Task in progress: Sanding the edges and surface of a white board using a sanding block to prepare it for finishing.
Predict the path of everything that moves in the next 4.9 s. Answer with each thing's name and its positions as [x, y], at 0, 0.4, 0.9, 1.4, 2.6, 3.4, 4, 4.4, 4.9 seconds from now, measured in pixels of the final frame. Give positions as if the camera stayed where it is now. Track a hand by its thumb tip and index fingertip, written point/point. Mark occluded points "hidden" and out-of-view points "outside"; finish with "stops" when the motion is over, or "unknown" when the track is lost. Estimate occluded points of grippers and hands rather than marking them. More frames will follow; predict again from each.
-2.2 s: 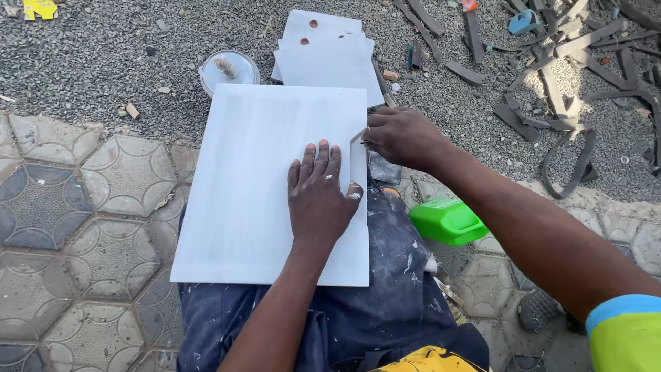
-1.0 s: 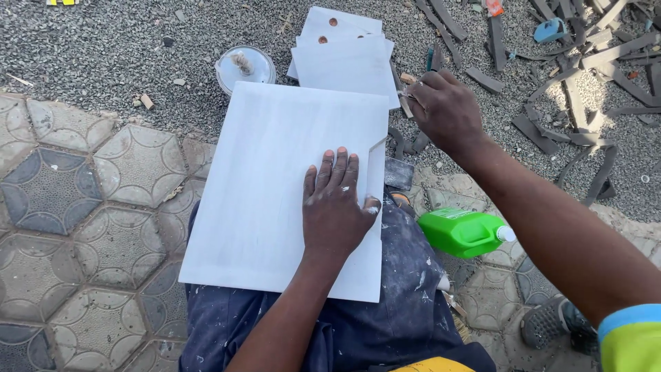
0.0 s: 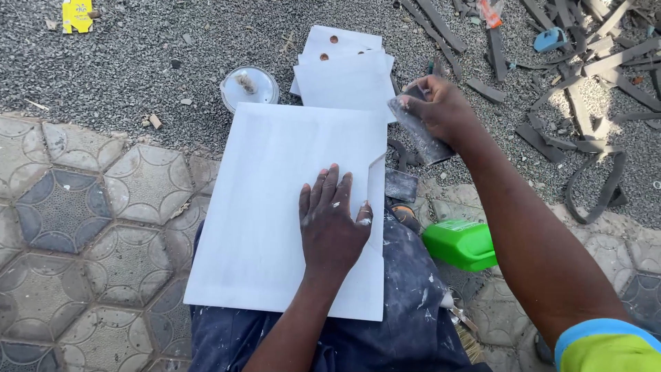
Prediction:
dark folded sandpaper block: [420, 126] [396, 164] [416, 121] [393, 123] [373, 112] [410, 201] [398, 194] [400, 177] [396, 200]
left hand: [367, 204]/[349, 176] [371, 209]/[352, 172] [370, 221]/[352, 173] [370, 220]/[358, 173] [261, 193]/[276, 169] [368, 221]/[354, 171] [355, 199]/[354, 171] stops
right hand: [403, 102]/[408, 94] [380, 144]/[390, 138] [408, 97]/[419, 93] [386, 100]/[386, 91] [342, 133]/[337, 116] [401, 184]/[398, 181] [374, 176]/[387, 171] [375, 166]/[389, 153] [374, 179]/[383, 168]

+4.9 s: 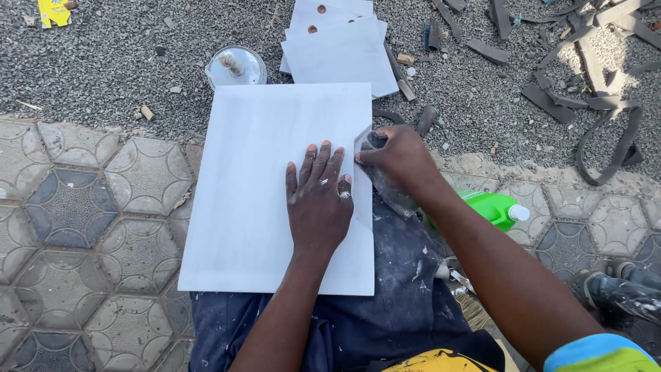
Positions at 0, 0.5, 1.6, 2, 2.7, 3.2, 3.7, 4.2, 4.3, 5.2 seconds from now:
large white board with notched edge: [285, 188] [287, 187] [280, 190] [277, 190] [281, 173] [274, 180] stops
dark folded sandpaper block: [388, 176] [392, 176] [387, 210] [413, 189] [395, 163] [380, 196] [372, 152] [360, 133] [359, 133] [359, 171]
left hand: [344, 176]/[339, 151] [348, 173]/[343, 150] [340, 174]/[334, 151] [317, 178]/[325, 156] [330, 167]/[328, 144] [336, 168]/[326, 137] [341, 169]/[332, 145] [340, 167]/[332, 143] [333, 167]/[329, 141] [329, 170]/[331, 144]
right hand: [364, 155]/[373, 143] [362, 173]/[375, 156] [355, 202]/[360, 182] [406, 174]/[416, 164] [383, 161]/[388, 160] [349, 173]/[357, 174] [351, 138]/[358, 137] [356, 136]/[357, 135] [352, 139]/[353, 139] [360, 175]/[357, 179]

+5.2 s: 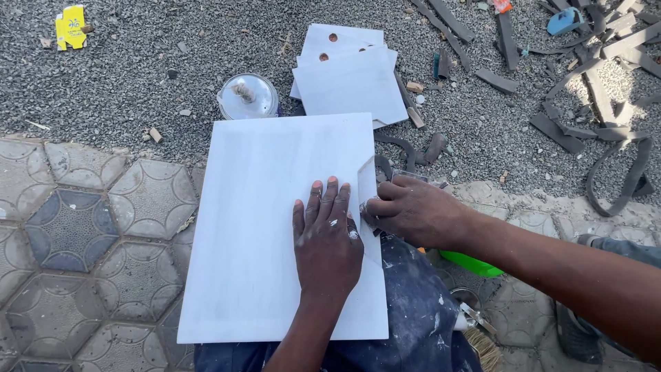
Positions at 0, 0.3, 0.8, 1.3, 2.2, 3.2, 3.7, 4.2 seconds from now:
large white board with notched edge: [288, 228] [289, 229] [290, 230] [294, 223] [292, 222] [248, 234] [207, 208] [212, 231]
dark folded sandpaper block: [375, 215] [373, 180] [422, 163] [396, 191] [328, 195] [276, 180] [233, 176] [233, 178]
small dusting brush with white round end: [244, 93] [244, 93] [244, 93] [244, 93] [244, 93] [244, 93] [251, 88] [282, 70]
left hand: [345, 216]/[347, 186] [346, 216]/[346, 185] [350, 217]/[348, 191] [356, 210]/[349, 189] [307, 198]/[314, 207] [260, 184]/[265, 192] [226, 184]/[224, 165] [231, 186]/[221, 167]
right hand: [377, 220]/[373, 223] [368, 193]/[368, 189] [410, 136]/[413, 131] [385, 156]/[393, 161] [370, 191]/[360, 171] [296, 159]/[292, 161] [259, 103]/[251, 96] [278, 85]/[286, 71]

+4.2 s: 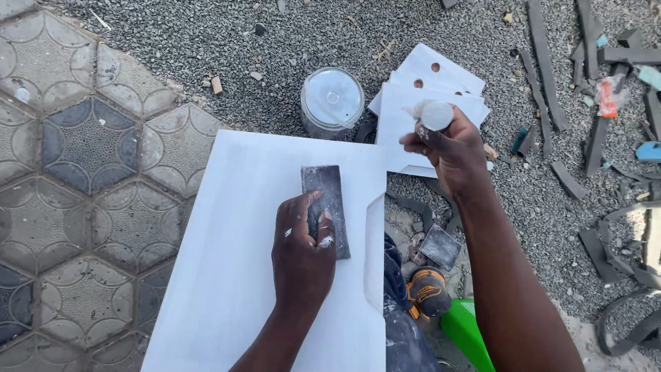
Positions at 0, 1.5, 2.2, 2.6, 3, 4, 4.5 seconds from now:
large white board with notched edge: [281, 263] [299, 270] [300, 267] [302, 265] [298, 265] [282, 261] [292, 305]
dark folded sandpaper block: [325, 212] [340, 217] [340, 220] [341, 219] [333, 213] [331, 213] [355, 296]
small dusting brush with white round end: [430, 115] [443, 182] [429, 260] [412, 291] [417, 137] [345, 104] [345, 104]
left hand: [320, 220]/[317, 193] [337, 228]/[332, 199] [337, 229]/[334, 200] [338, 229]/[335, 200] [332, 224]/[321, 191] [322, 220]/[305, 189] [341, 303]/[327, 262]
right hand: [416, 129]/[424, 112] [441, 182]/[443, 172] [432, 266]/[419, 262] [407, 290]/[393, 274] [407, 145]/[415, 138] [395, 145]/[391, 138] [404, 276]/[410, 264]

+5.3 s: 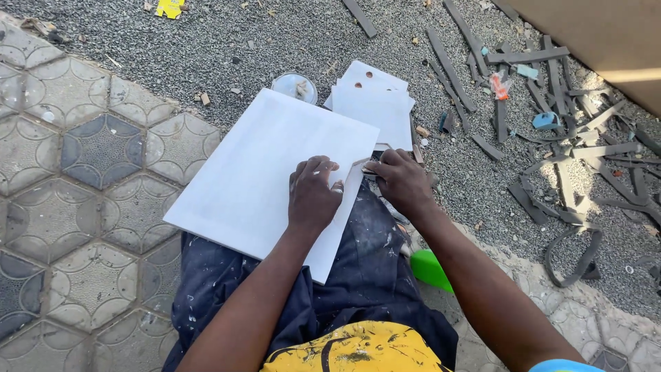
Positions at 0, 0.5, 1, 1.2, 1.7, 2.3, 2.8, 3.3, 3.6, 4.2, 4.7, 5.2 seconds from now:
dark folded sandpaper block: [376, 165] [366, 171] [372, 168] [365, 171] [386, 183] [354, 178] [369, 168] [388, 181] [360, 172] [364, 167] [368, 167] [388, 185]
left hand: [338, 182]/[336, 167] [339, 178]/[338, 167] [340, 177]/[339, 166] [340, 177]/[339, 167] [340, 176]/[339, 166] [339, 175]/[340, 166] [330, 173]/[339, 163] [330, 174]/[341, 163] [327, 172]/[340, 160] [324, 172]/[336, 158] [328, 172]/[338, 156] [329, 173]/[339, 159]
right hand: [378, 178]/[369, 167] [367, 168]/[367, 169] [370, 166]/[374, 169] [363, 168]/[365, 172] [383, 168]/[380, 168] [356, 177]/[359, 175] [368, 164]/[369, 165] [391, 164]/[385, 160] [362, 175]/[361, 172] [362, 166]/[362, 167] [368, 166]/[368, 166] [381, 166]/[378, 164]

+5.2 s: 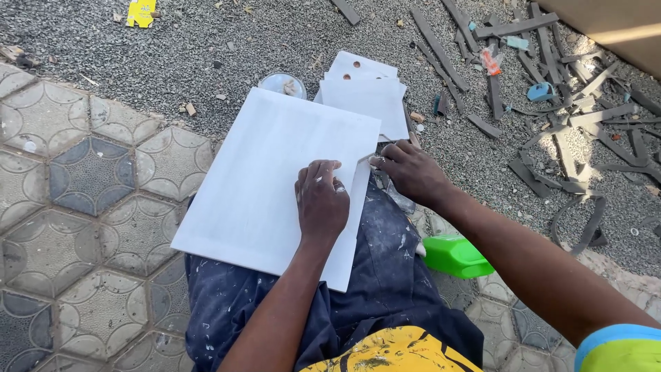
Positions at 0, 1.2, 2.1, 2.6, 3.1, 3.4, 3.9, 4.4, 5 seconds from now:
dark folded sandpaper block: [391, 186] [360, 191] [364, 166] [362, 180] [359, 179] [396, 187] [369, 171] [360, 170] [372, 174]
right hand: [382, 167]/[379, 165] [362, 194]/[361, 192] [363, 167]/[369, 169] [360, 192]/[362, 186] [356, 184]/[357, 183] [376, 163]/[377, 162] [364, 167]/[365, 165] [360, 176]/[361, 175] [365, 168]/[369, 170]

